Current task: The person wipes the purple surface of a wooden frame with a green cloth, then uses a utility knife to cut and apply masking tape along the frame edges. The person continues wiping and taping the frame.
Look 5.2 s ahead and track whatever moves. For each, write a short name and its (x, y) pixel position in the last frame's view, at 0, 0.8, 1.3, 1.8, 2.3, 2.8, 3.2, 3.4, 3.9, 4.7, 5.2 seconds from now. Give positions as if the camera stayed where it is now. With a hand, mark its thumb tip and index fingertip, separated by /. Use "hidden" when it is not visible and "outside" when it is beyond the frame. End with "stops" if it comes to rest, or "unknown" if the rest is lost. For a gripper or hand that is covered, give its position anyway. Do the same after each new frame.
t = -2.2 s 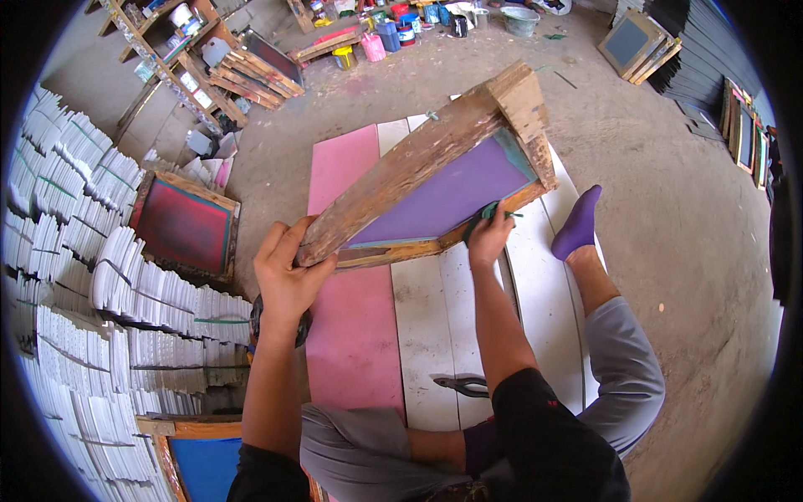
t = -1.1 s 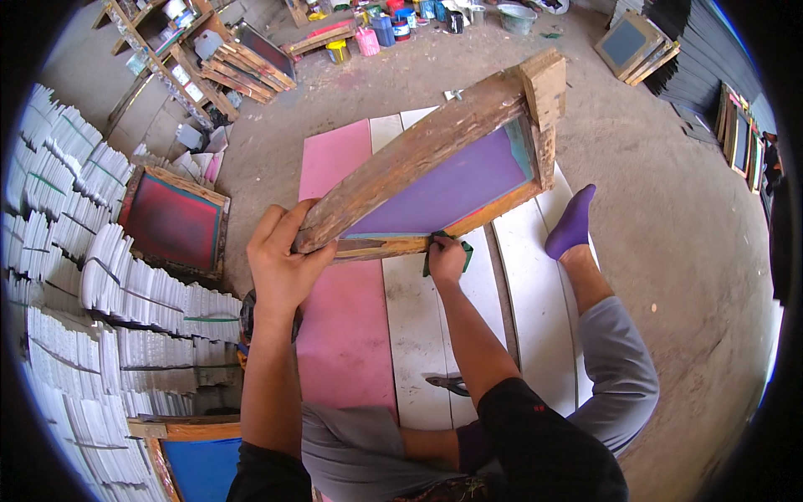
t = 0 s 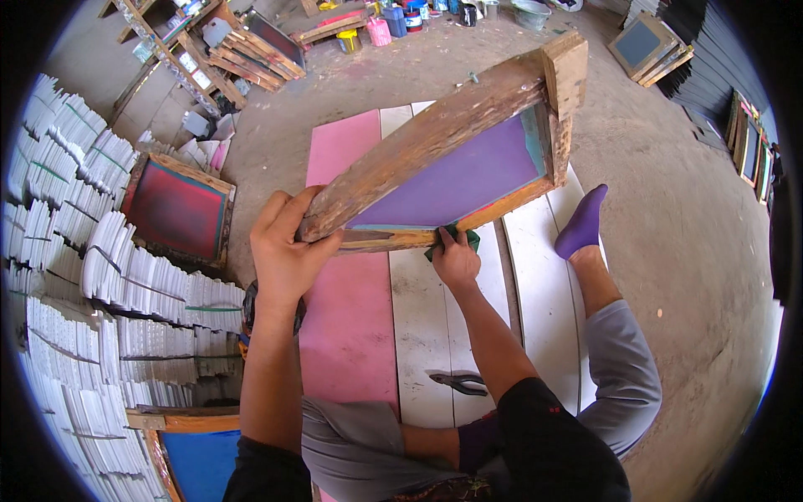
wooden frame with purple screen: (452, 173) (455, 165) (464, 153) (459, 149) (435, 155) (436, 157) (429, 162) (447, 155) (432, 148) (435, 150) (444, 151)
green cloth: (452, 240) (443, 236) (532, 181) (512, 165) (492, 111) (495, 107) (482, 115) (512, 133) (484, 171) (400, 222) (411, 223)
left hand: (330, 226)/(318, 184) (332, 221)/(320, 179) (342, 216)/(324, 177) (351, 213)/(329, 175) (360, 205)/(333, 175) (360, 209)/(335, 184) (354, 221)/(329, 196) (357, 225)/(333, 199) (344, 216)/(319, 196) (329, 210)/(318, 196) (331, 219)/(322, 205)
right hand: (442, 243)/(442, 228) (452, 235)/(453, 228) (511, 182)/(525, 174) (514, 156)/(527, 149) (421, 152)/(451, 107) (464, 125)/(486, 99) (457, 131)/(468, 108) (483, 142)/(492, 125) (462, 194)/(470, 179) (387, 236)/(383, 229) (407, 238)/(409, 233)

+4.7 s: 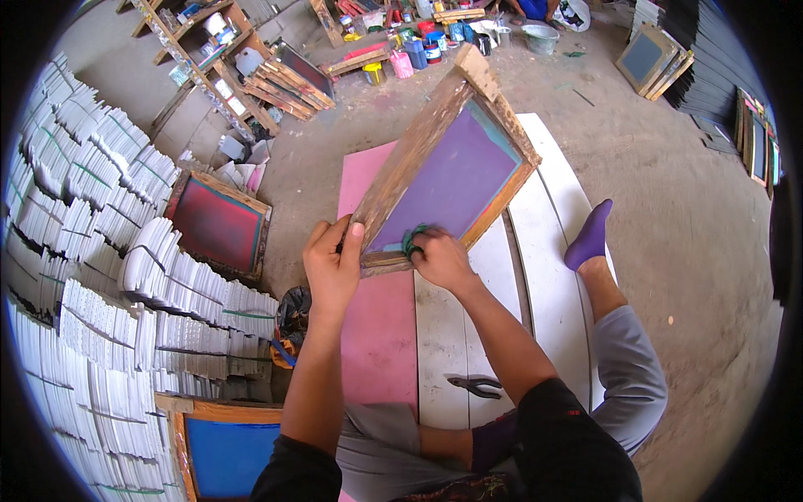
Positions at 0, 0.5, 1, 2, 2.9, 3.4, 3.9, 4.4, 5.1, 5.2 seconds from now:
wooden frame with purple screen: (445, 176) (452, 177) (431, 183) (423, 179) (412, 189) (425, 181) (415, 183) (417, 182) (406, 189) (406, 189)
green cloth: (420, 238) (430, 242) (416, 246) (464, 175) (416, 137) (447, 133) (494, 165) (496, 196) (415, 256) (388, 276)
left hand: (361, 224)/(352, 214) (363, 232)/(355, 221) (335, 240)/(333, 231) (330, 237)/(332, 230) (332, 245)/(331, 242) (332, 240)/(331, 248) (322, 254)/(323, 252) (322, 248)/(325, 254) (321, 254)/(322, 251) (328, 259)/(323, 253)
right hand: (408, 251)/(406, 245) (427, 254)/(428, 250) (421, 257)/(424, 252) (463, 183)/(466, 176) (427, 167)/(423, 155) (447, 158)/(446, 150) (483, 191)/(486, 191) (477, 218)/(481, 207) (412, 281)/(407, 278) (410, 302)/(403, 298)

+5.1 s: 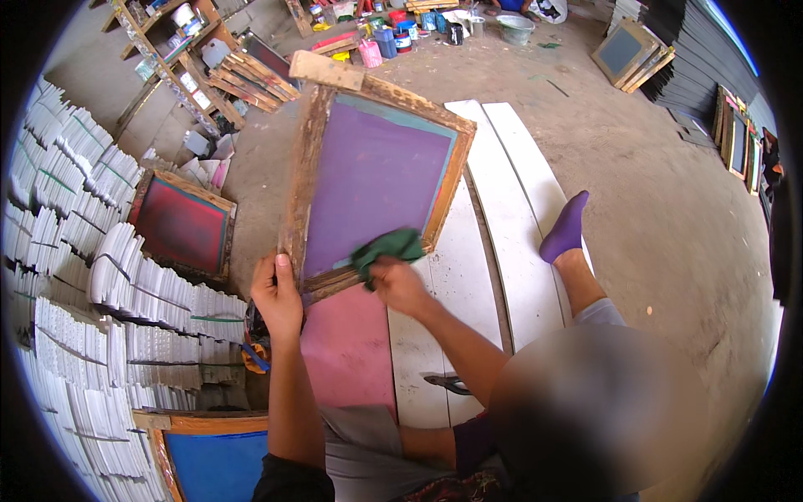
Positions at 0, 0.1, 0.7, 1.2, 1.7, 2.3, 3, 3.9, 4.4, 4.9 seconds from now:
wooden frame with purple screen: (376, 182) (376, 182) (291, 178) (270, 220) (266, 232) (283, 255) (319, 246) (353, 270) (363, 278) (369, 300)
green cloth: (386, 251) (359, 274) (454, 318) (414, 349) (381, 362) (454, 368) (436, 298) (546, 265) (570, 266) (546, 293)
left hand: (288, 255)/(289, 250) (295, 259)/(290, 253) (223, 279)/(223, 274) (227, 319)/(223, 312) (235, 331)/(228, 322) (254, 346)/(249, 339) (286, 345)/(274, 336) (291, 362)/(293, 353) (310, 370)/(321, 364) (343, 370)/(353, 366)
right hand: (385, 278)/(379, 275) (383, 300)/(376, 296) (452, 328)/(452, 323) (429, 338)/(430, 336) (393, 351)/(390, 347) (465, 381)/(461, 373) (452, 303)/(450, 302) (561, 264)/(561, 252) (570, 265)/(575, 255) (461, 401)/(472, 378)

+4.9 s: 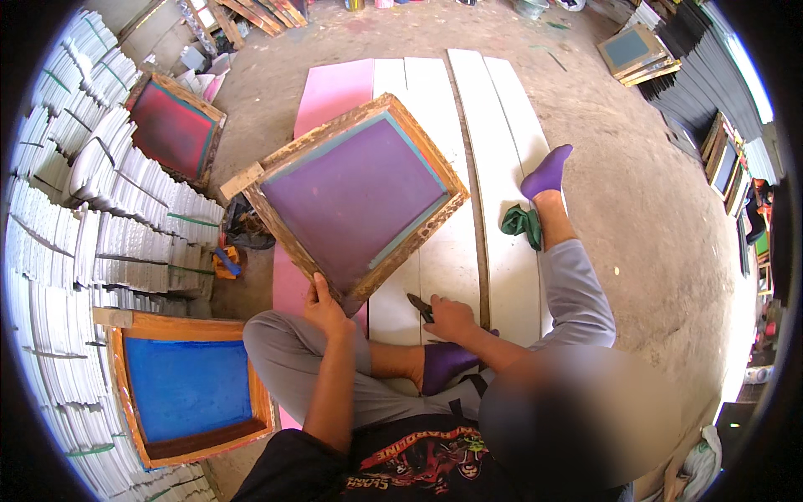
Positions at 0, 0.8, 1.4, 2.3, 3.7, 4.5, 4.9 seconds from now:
wooden frame with purple screen: (351, 198) (370, 225) (410, 217) stops
black pliers: (424, 309) (447, 251) (480, 218) (472, 264) (286, 273) (255, 276) (255, 276)
roll of brown tape: hidden hidden hidden hidden (235, 256) (238, 263) (314, 245)
orange-yellow cloth: (226, 262) (226, 262) (226, 262) (226, 262) (227, 265) (227, 273) (297, 252)
blue utility knife: (227, 261) (227, 261) (227, 261) (227, 261) (225, 258) (214, 275) (279, 243)
left hand: (314, 273)/(324, 272) (370, 290)/(375, 290) (433, 296)/(435, 307) (423, 324)/(422, 309) (242, 259)/(231, 271) (234, 269)/(225, 270) (296, 256)/(290, 250)
right hand: (426, 325)/(439, 303) (426, 247)/(438, 246) (468, 230)/(480, 223) (469, 270)/(478, 254) (289, 287)/(297, 280) (276, 282)/(280, 266) (419, 264)/(430, 246)

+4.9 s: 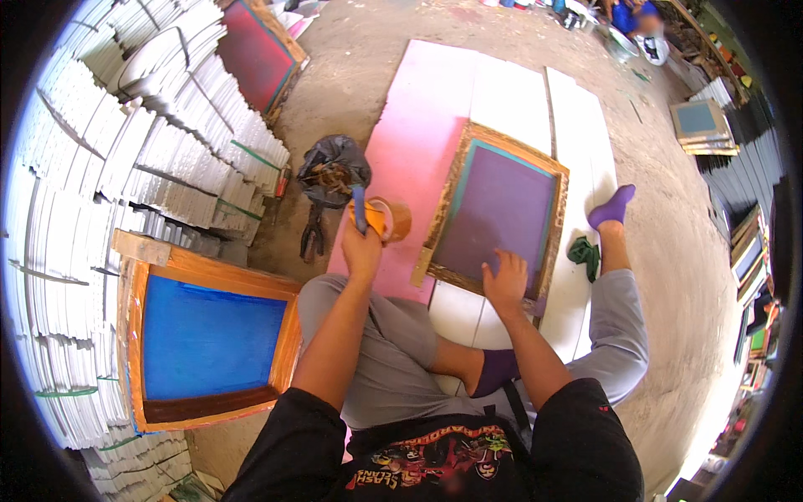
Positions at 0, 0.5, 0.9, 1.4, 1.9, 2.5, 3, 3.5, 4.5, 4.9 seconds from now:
wooden frame with purple screen: (497, 220) (487, 213) (480, 195) stops
roll of brown tape: (389, 220) (412, 237) (416, 232) (525, 280) (596, 268) (574, 269) (576, 268) (590, 284) (568, 258) (567, 255)
orange-yellow cloth: (371, 222) (398, 239) (403, 232) (514, 273) (537, 282) (483, 209) (503, 207) stops
blue utility knife: (359, 208) (396, 231) (404, 222) (531, 271) (563, 274) (494, 197) (549, 211) (611, 295) stops
left hand: (368, 226)/(361, 218) (394, 242)/(391, 237) (397, 237)/(392, 229) (508, 278)/(500, 269) (525, 278)/(520, 280) (459, 203)/(448, 201) (502, 220)/(489, 218) (560, 268)/(559, 262) (555, 271)/(554, 219) (569, 278)/(555, 219)
right hand: (486, 266)/(499, 252) (523, 281)/(539, 271) (517, 257)/(533, 243) (528, 285)/(539, 265) (598, 277)/(602, 268) (579, 276)/(583, 264) (585, 274)/(580, 261) (595, 282)/(578, 272) (578, 297)/(596, 284) (580, 289)/(592, 278)

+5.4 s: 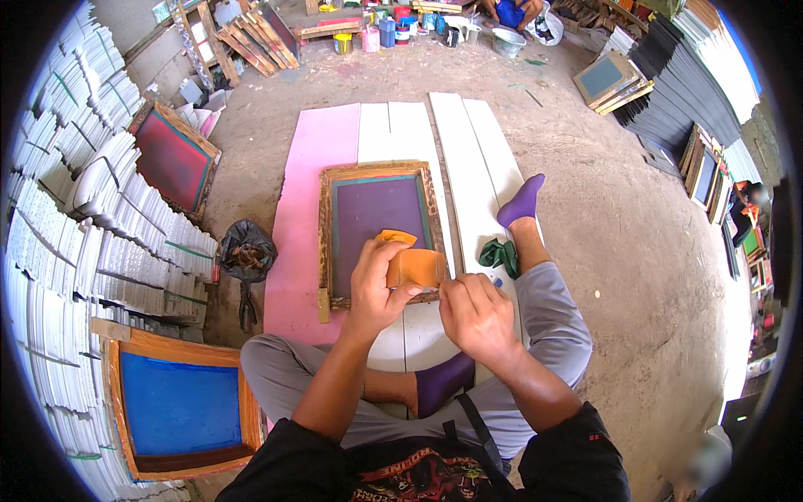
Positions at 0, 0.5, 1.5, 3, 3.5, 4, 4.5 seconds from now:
roll of brown tape: (417, 269) (416, 269) (415, 277) (417, 284) stops
left hand: (429, 286)/(403, 242) (428, 287)/(402, 243) (431, 296)/(403, 252) (431, 302)/(403, 259) (429, 299)/(399, 259) (431, 303)/(400, 261) (429, 301)/(402, 266)

